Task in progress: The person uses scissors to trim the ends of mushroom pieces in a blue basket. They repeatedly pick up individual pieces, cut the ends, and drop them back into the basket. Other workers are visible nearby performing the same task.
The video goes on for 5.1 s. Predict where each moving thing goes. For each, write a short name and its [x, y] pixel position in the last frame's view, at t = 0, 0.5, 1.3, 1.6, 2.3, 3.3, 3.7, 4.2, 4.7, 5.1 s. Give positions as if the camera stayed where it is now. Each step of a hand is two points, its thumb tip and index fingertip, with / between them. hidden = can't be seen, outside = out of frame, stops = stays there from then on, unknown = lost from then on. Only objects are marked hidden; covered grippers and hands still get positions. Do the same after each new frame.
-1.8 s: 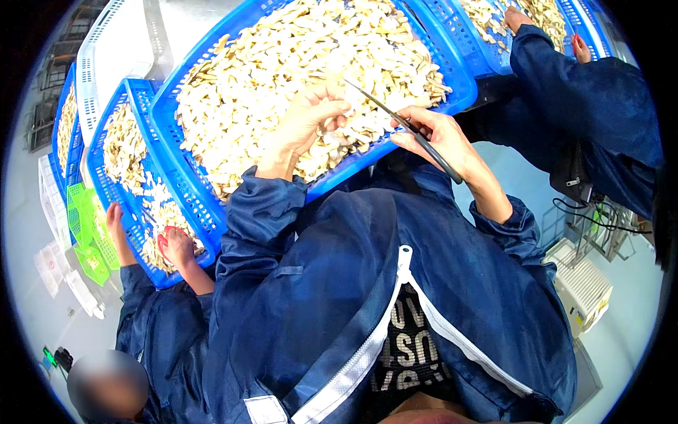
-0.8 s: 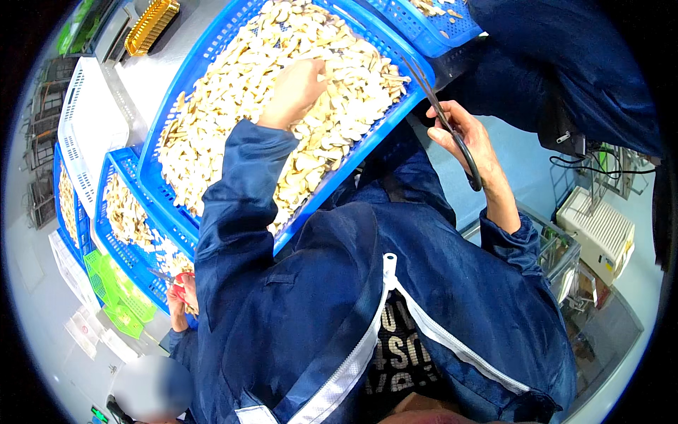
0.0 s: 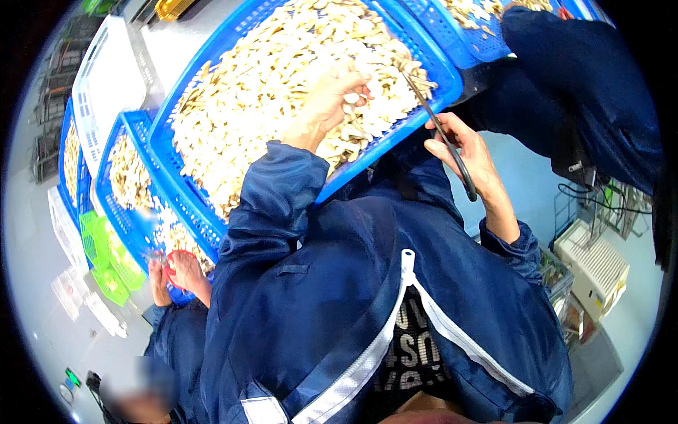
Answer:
black scissors: [440, 128] [438, 118] [435, 118] [435, 118] [436, 112] [394, 129] [377, 133] [410, 121] [411, 124] [380, 137]
handful of white mushroom slices: [353, 99] hidden hidden hidden hidden [292, 130] [323, 134] [270, 157] [267, 149] [263, 143]
left hand: [368, 76]/[363, 81] [248, 103]/[232, 93] [315, 89]/[309, 76] [296, 70]/[284, 62] [255, 92]/[246, 79] [292, 103]/[300, 104] [327, 107]/[329, 107] [261, 138]/[270, 123] [256, 112]/[248, 108] [266, 119]/[261, 121]
right hand: [425, 146]/[431, 129] [428, 138]/[432, 121] [423, 137]/[427, 119] [423, 136]/[429, 121] [423, 129]/[429, 112] [381, 152]/[387, 127] [368, 150]/[373, 136] [399, 146]/[401, 124] [401, 145]/[404, 127] [371, 160]/[374, 134]

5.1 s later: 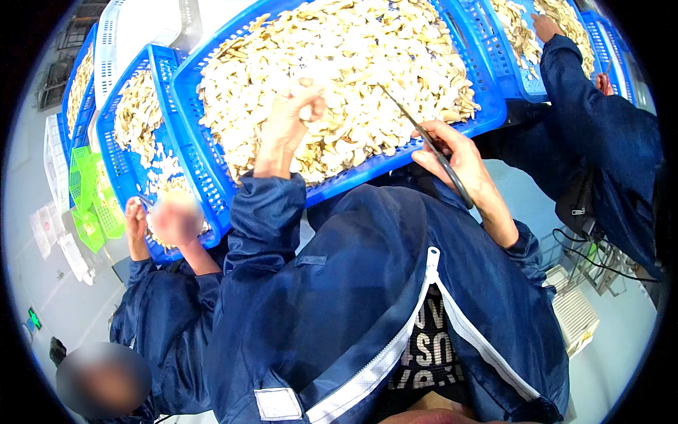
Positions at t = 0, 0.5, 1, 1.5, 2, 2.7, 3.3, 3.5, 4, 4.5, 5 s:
black scissors: [426, 139] [412, 124] [448, 126] [455, 132] [452, 130] [450, 131] [449, 129] [453, 129] [448, 128] [444, 130] [440, 132]
handful of white mushroom slices: [307, 111] [376, 118] [311, 136] [221, 143] hidden hidden hidden hidden hidden hidden hidden
left hand: [318, 88]/[311, 89] [378, 88]/[384, 89] [307, 115]/[325, 105] [209, 138]/[215, 120] [250, 135]/[247, 128] [230, 139]/[224, 132] [268, 127]/[267, 118] [256, 134]/[244, 121] [259, 122]/[256, 113] [273, 114]/[274, 111] [279, 122]/[271, 117]
right hand: [414, 158]/[419, 134] [400, 138]/[408, 124] [431, 143]/[435, 123] [439, 146]/[440, 128] [436, 147]/[437, 129] stops

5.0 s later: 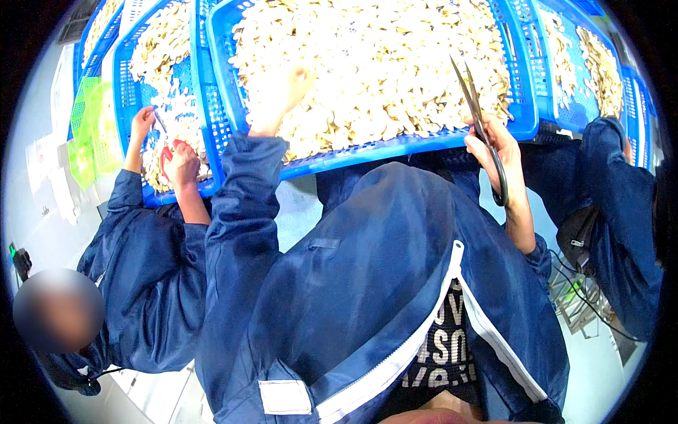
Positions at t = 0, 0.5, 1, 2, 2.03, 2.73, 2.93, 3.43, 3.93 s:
left hand: [313, 80]/[305, 73] [299, 125]/[291, 117] [257, 123]/[251, 114] [278, 58]/[272, 56] [279, 59]/[273, 57] [290, 74]/[293, 65] [312, 68]/[308, 58] [353, 91]/[351, 76] [296, 49]/[332, 54]

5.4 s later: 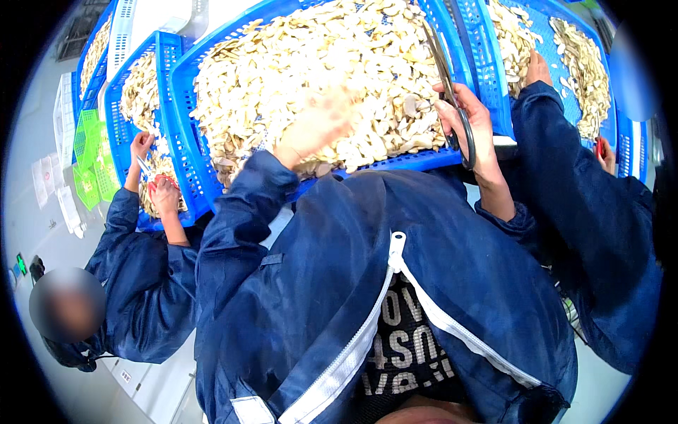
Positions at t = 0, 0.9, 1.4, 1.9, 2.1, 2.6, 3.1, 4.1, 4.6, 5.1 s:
black scissors: [450, 95] [482, 88] [473, 98] [473, 102] [472, 107] [474, 109] [467, 109] [461, 107] [450, 109] [398, 122]
left hand: [342, 126]/[352, 103] [325, 74]/[322, 52] [380, 70]/[382, 60] [401, 48]/[410, 23] [357, 87]/[374, 66] [408, 115]/[422, 94] [359, 45]/[358, 32] [356, 108]/[358, 94] [349, 110]/[351, 84] [314, 164]/[316, 159]
right hand: [434, 104]/[434, 89] [468, 91]/[467, 79] [456, 102]/[461, 87] [455, 108]/[462, 91] [456, 112]/[463, 95] [457, 113]/[464, 96] [452, 116]/[458, 98] [449, 115]/[453, 97] [442, 115]/[448, 97] [411, 137]/[412, 118]

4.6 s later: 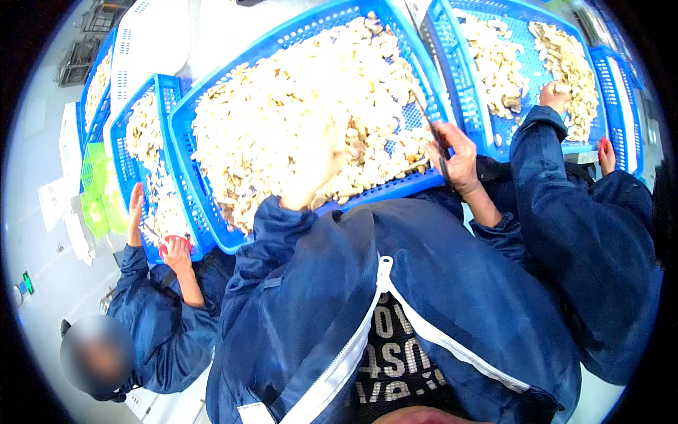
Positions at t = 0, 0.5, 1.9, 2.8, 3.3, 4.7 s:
black scissors: [436, 138] [387, 155] [377, 161] [433, 142] [428, 132] [434, 131]
left hand: [342, 145]/[342, 120] [312, 197]/[313, 193] [316, 197]/[312, 196] [303, 129]/[283, 110] [383, 94]/[368, 67] [248, 179]/[237, 166]
right hand: [429, 144]/[433, 127] [401, 168]/[400, 150] [393, 180]/[389, 154] [428, 152]/[429, 129] [427, 143]/[429, 123] [430, 142]/[431, 121]

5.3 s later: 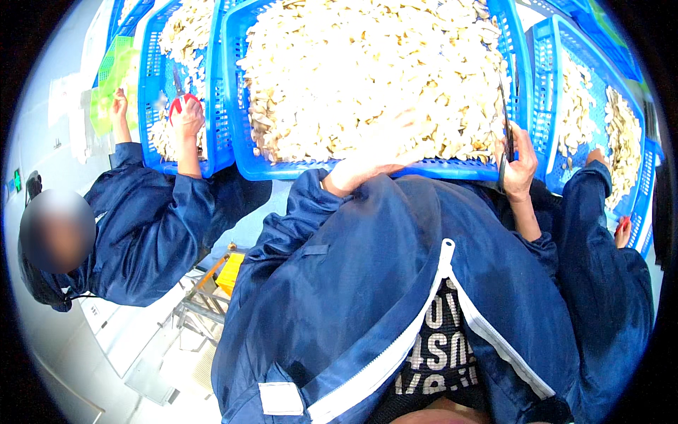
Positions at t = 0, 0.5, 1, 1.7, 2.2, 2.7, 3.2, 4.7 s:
black scissors: [507, 132] [507, 134] [506, 132] [504, 133] [504, 134] [502, 133] [500, 133] [471, 134]
left hand: [412, 148]/[416, 126] [312, 121]/[310, 110] [333, 93]/[335, 86] [351, 133]/[359, 123] [389, 139]/[397, 131] [352, 56]/[361, 38] [376, 118]/[373, 92] [363, 71]/[361, 72]
right hand: [500, 142]/[508, 122] [500, 144]/[509, 124] [499, 141]/[507, 121] [497, 140]/[505, 121] [497, 141]/[504, 121] [497, 144]/[504, 121] [495, 146]/[503, 121] [461, 146]/[466, 116]

